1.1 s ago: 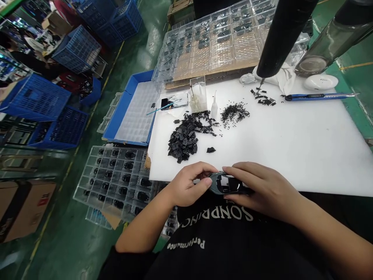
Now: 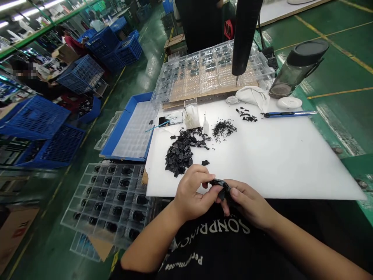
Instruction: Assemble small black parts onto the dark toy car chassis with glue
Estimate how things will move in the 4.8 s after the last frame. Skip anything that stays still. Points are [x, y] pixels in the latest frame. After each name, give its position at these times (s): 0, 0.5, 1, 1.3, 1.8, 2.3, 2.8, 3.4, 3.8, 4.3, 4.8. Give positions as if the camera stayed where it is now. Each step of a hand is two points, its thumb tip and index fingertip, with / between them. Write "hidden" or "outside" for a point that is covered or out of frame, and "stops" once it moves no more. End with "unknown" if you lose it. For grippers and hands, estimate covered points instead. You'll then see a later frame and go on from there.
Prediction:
dark toy car body: [221, 188] [220, 188] [219, 188] [220, 190] [215, 192] [204, 194] [199, 195] [195, 198] [195, 198] [194, 200] [195, 196]
left hand: [217, 188]/[215, 178] [215, 188]/[213, 177] [214, 189]/[207, 171] [211, 190]/[207, 173] [206, 186]/[202, 168] [196, 187]/[196, 176] [190, 188]/[190, 171] [187, 190]/[189, 181] [186, 192]/[186, 176] [185, 193]/[186, 172] [178, 205]/[182, 179]
right hand: [229, 188]/[214, 193] [227, 189]/[213, 195] [228, 191]/[215, 200] [229, 184]/[213, 197] [224, 182]/[207, 193] [213, 182]/[198, 192] [208, 185]/[193, 194] [204, 187]/[191, 200] [204, 187]/[190, 198] [203, 188]/[189, 202] [196, 201]/[193, 183]

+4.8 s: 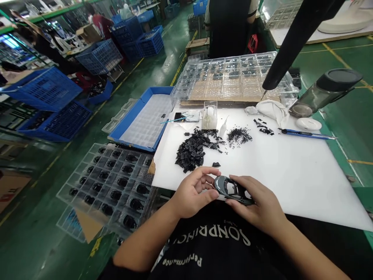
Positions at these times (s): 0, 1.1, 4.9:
dark toy car body: [233, 190] [212, 195] [97, 163]
left hand: [220, 194]/[219, 172] [200, 176]/[208, 183] [98, 170]/[98, 167]
right hand: [229, 196]/[229, 178] [211, 202]/[211, 182] [186, 197]/[183, 187]

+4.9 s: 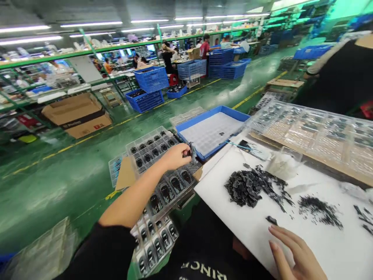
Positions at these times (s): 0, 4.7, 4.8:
left hand: [189, 158]/[188, 155] [232, 144]/[229, 145] [241, 162]/[237, 161]
right hand: [272, 244]/[269, 231] [285, 204]/[279, 196] [289, 203]/[282, 194]

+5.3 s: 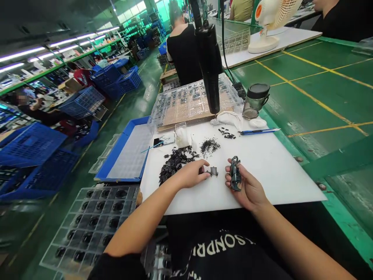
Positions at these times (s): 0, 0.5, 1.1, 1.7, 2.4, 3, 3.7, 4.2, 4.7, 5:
dark toy car body: [235, 173] [233, 173] [231, 173] [231, 172] [236, 180] [225, 183] [220, 187] [220, 190] stops
gray toy car panel: [205, 171] [201, 178] stops
gray toy car panel: hidden [194, 165] [194, 163] [183, 197] [187, 192] [187, 204] hidden hidden hidden hidden
left hand: [209, 175]/[210, 167] [197, 167]/[197, 164] [196, 163]/[198, 162] [186, 198]/[189, 191] [188, 197]/[193, 193] [188, 204]/[193, 200] [220, 208]/[223, 199] [217, 210]/[221, 205] stops
right hand: [238, 166]/[230, 160] [236, 164]/[229, 161] [236, 162]/[227, 159] [238, 162]/[225, 157] [243, 160]/[225, 157] [234, 169]/[223, 161] [231, 176]/[217, 168] [230, 177]/[215, 170] stops

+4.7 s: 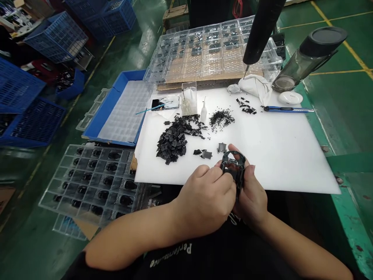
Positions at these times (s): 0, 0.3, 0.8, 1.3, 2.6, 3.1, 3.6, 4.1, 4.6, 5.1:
dark toy car body: [233, 171] [232, 171] [231, 173] [232, 174] [217, 177] [214, 179] [214, 180] [211, 179] [214, 178] [236, 175]
gray toy car panel: hidden hidden [229, 177] [230, 178] [216, 180] [214, 182] [213, 182] [211, 179] [213, 179] [235, 175]
left hand: [226, 189]/[228, 188] [227, 189]/[228, 188] [229, 206]/[234, 185] [227, 204]/[234, 188] [219, 194]/[214, 161] [218, 195]/[208, 164] [216, 193]/[206, 164] [214, 190]/[202, 163] [222, 196]/[205, 162] [199, 168]/[199, 155]
right hand: [250, 160]/[230, 147] [249, 161]/[229, 148] [250, 165]/[233, 148] [249, 167]/[235, 149] [213, 172]/[207, 171] [210, 173]/[205, 173] [209, 174]/[205, 174] [208, 175]/[203, 172] [213, 180]/[206, 176] [245, 157]/[225, 156]

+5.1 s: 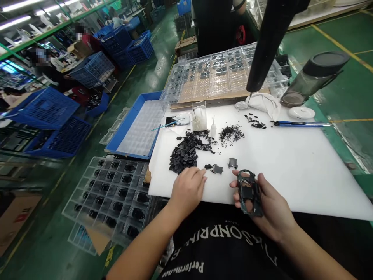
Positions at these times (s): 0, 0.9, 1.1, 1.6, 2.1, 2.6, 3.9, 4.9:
dark toy car body: [249, 192] [234, 195] [233, 196] [231, 200] [235, 200] [243, 200] [225, 198] [226, 198]
small white glue bottle: [213, 130] [213, 130] [213, 130] [213, 130] [213, 130] [213, 129] [218, 179] [220, 181]
small black plastic part: [208, 166] hidden hidden [225, 180] [229, 180] hidden hidden hidden
gray toy car panel: [248, 192] [233, 195] [233, 196] [231, 200] [235, 200] [242, 200] hidden hidden
left hand: [210, 184]/[210, 170] [225, 181]/[228, 180] [225, 182]/[225, 180] [225, 181]/[226, 176] [217, 180]/[222, 172] [216, 132]/[210, 128] [224, 189]/[215, 174] [227, 191]/[219, 177]
right hand: [257, 173]/[236, 172] [240, 173]/[222, 175] [240, 174]/[222, 178] [235, 177]/[219, 189] [235, 177]/[223, 175] [241, 176]/[234, 174] [221, 179]/[216, 179] [221, 180]/[216, 179]

